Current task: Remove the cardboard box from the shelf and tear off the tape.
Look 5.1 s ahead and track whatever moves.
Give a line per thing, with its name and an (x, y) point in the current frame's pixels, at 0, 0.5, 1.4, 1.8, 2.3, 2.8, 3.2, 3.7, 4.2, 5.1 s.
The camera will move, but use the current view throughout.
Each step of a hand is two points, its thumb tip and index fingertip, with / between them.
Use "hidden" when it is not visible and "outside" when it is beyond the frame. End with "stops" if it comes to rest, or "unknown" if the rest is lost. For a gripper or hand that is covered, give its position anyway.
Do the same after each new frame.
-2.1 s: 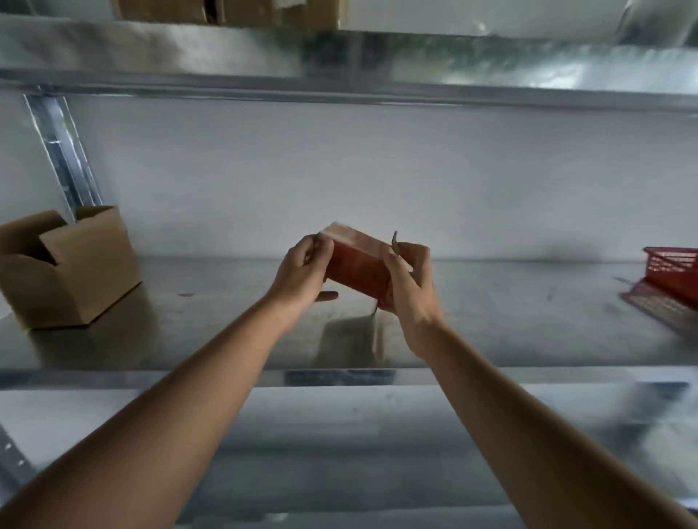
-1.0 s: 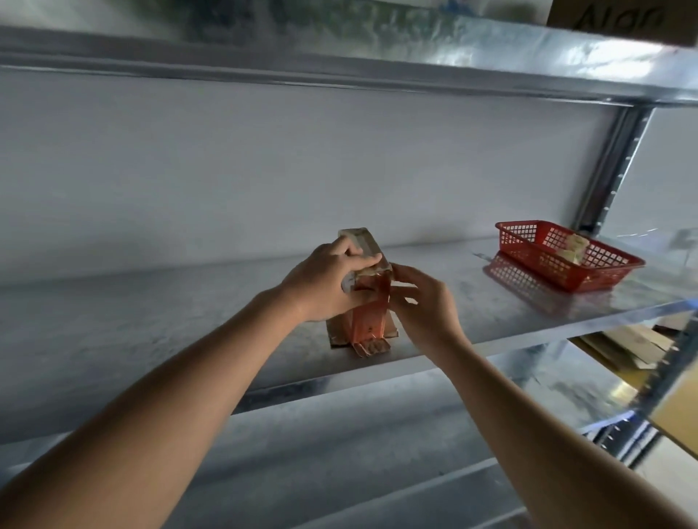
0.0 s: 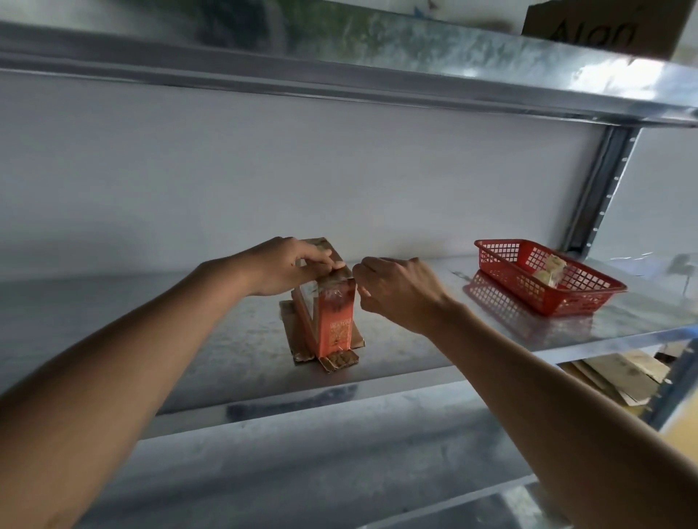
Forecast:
left hand: (337, 267)/(345, 265) (343, 267)/(353, 272) (358, 259)/(337, 285) (363, 262)/(333, 284) (347, 270)/(359, 257) (355, 266)/(360, 248) (353, 272)/(361, 249) (353, 271)/(361, 253) stops
right hand: (376, 292)/(372, 284) (377, 275)/(373, 279) (400, 264)/(402, 256) (355, 279)/(361, 282) (383, 275)/(373, 277) (380, 287)/(374, 291) (392, 285)/(380, 291) (389, 289)/(379, 294) (385, 272)/(376, 276) (354, 295)/(361, 283)

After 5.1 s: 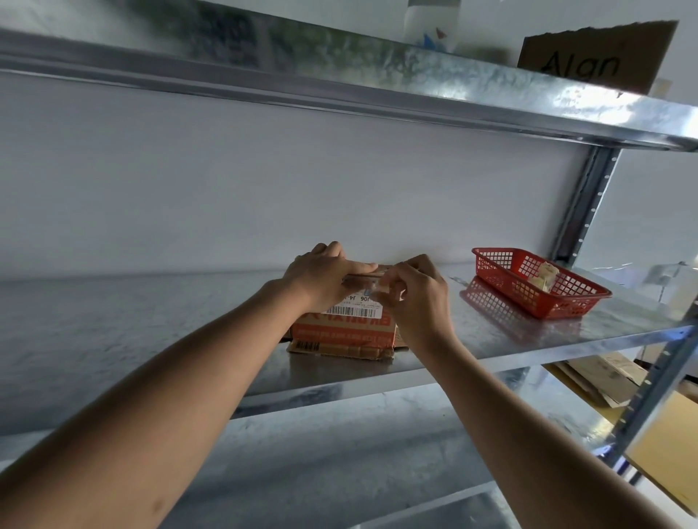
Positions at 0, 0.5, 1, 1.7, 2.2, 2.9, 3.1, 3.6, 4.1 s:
small red-printed cardboard box: (345, 312) (345, 313) (342, 312) (337, 307) (350, 303) (436, 295) (451, 292) (473, 286) (476, 285)
piece of clear tape: (374, 289) (378, 287) (372, 293) (370, 309) (400, 279) (495, 269) (509, 267) (544, 272) (535, 267)
left hand: (366, 276)/(377, 261) (369, 276)/(378, 259) (367, 280)/(377, 257) (355, 278)/(367, 257) (374, 274)/(379, 253) (457, 269)/(453, 248) (472, 268)/(467, 246) (493, 263)/(492, 245) (495, 261)/(492, 245)
right hand: (371, 296)/(378, 285) (378, 304)/(382, 278) (384, 297)/(377, 292) (381, 310)/(377, 312) (409, 282)/(408, 282) (504, 269)/(505, 257) (520, 268)/(518, 261) (544, 269)/(541, 263) (545, 265)/(539, 267)

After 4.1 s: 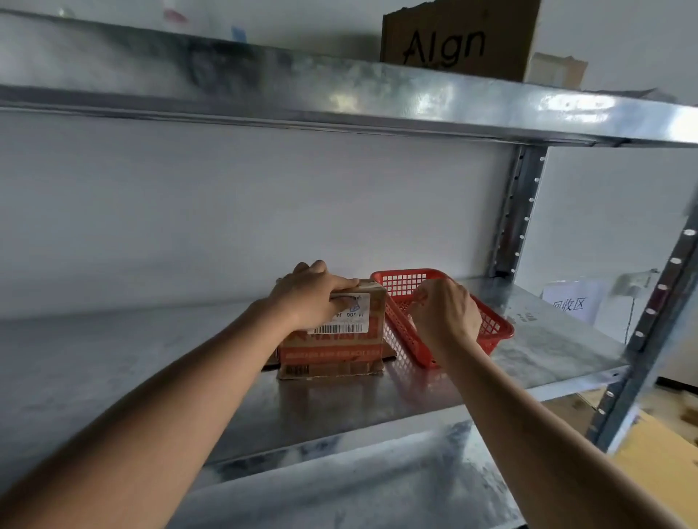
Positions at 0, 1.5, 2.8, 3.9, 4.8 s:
small red-printed cardboard box: (332, 328) (309, 349) (319, 351) (327, 337) (323, 342)
piece of clear tape: hidden hidden (334, 336) (380, 299) (356, 305)
left hand: (353, 297)/(359, 275) (307, 295)/(312, 288) (342, 302)/(322, 284) (339, 300)/(329, 286) (344, 309)/(354, 302)
right hand: (425, 298)/(419, 300) (350, 328)/(343, 326) (344, 314)/(344, 317) (396, 293)/(384, 283) (359, 307)/(360, 298)

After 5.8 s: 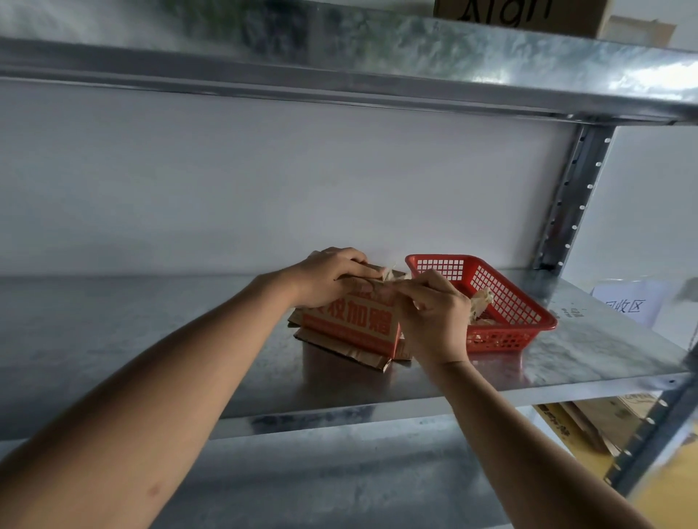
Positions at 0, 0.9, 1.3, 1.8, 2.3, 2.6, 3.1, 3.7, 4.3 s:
small red-printed cardboard box: (351, 317) (352, 317) (355, 312) (358, 309) (364, 308) (364, 309) (367, 309) stops
piece of clear tape: (382, 286) (395, 283) (402, 282) (413, 284) (408, 294) (428, 291) (458, 283) (454, 284) (492, 276)
left hand: (359, 278)/(382, 276) (370, 286)/(383, 278) (375, 276)/(386, 265) (379, 277)/(389, 264) (389, 275)/(393, 261) (389, 275)/(393, 261) (394, 277)/(393, 262) stops
right hand: (396, 287)/(392, 283) (384, 278)/(380, 270) (419, 271)/(414, 279) (421, 284)/(428, 284) (415, 301)/(414, 299) (414, 301)/(414, 295) (439, 290)/(459, 278) (461, 292)/(455, 277) (464, 303)/(469, 293)

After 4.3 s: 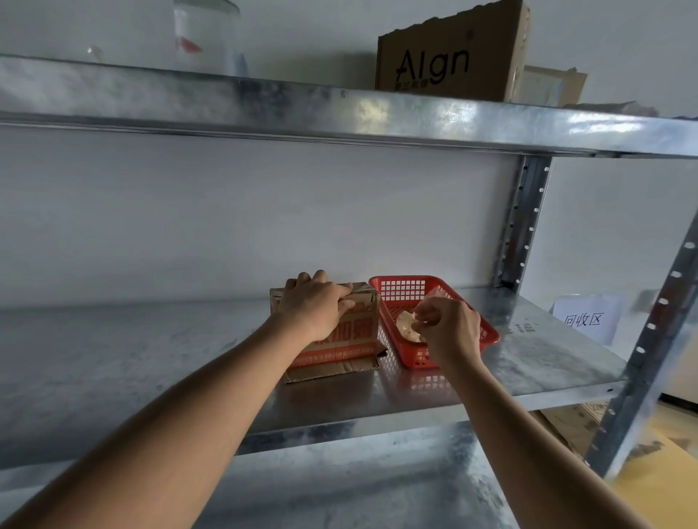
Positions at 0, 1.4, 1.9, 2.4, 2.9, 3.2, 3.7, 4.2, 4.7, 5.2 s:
small red-printed cardboard box: (328, 330) (303, 340) (302, 341) (301, 339) (300, 339) stops
left hand: (351, 300)/(350, 284) (323, 293)/(324, 292) (324, 300)/(330, 290) (322, 296)/(333, 286) (316, 296)/(334, 297) (318, 295)/(338, 301) (318, 296)/(336, 290) (337, 292)/(338, 295) (337, 300)/(345, 302) (335, 303)/(337, 303)
right hand: (414, 323)/(418, 312) (340, 334)/(346, 301) (348, 326)/(350, 304) (349, 302)/(346, 294) (330, 297)/(342, 297) (338, 296)/(333, 292) (341, 306)/(340, 306) (344, 299)/(341, 299) (345, 318)/(342, 312) (349, 312)/(344, 311)

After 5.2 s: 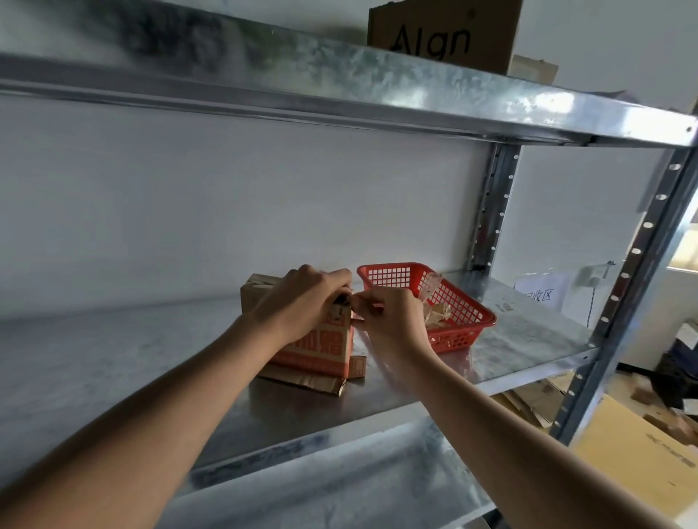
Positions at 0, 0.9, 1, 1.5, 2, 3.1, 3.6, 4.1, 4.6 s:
small red-printed cardboard box: (302, 335) (294, 334) (293, 334) (291, 334) (293, 335) (290, 332) (280, 330) stops
left hand: (343, 296)/(346, 296) (337, 291)/(339, 298) (337, 291)/(339, 298) (346, 308)/(338, 302) (343, 314)/(335, 299) (328, 300)/(286, 279) (256, 316)/(276, 295) (281, 317)/(291, 278) (281, 323)/(290, 282)
right hand: (356, 304)/(351, 304) (346, 298)/(345, 299) (345, 300)/(344, 299) (348, 305)/(350, 292) (337, 317)/(340, 290) (332, 286)/(333, 284) (363, 266)/(364, 260) (321, 261)/(330, 258) (318, 290)/(311, 298)

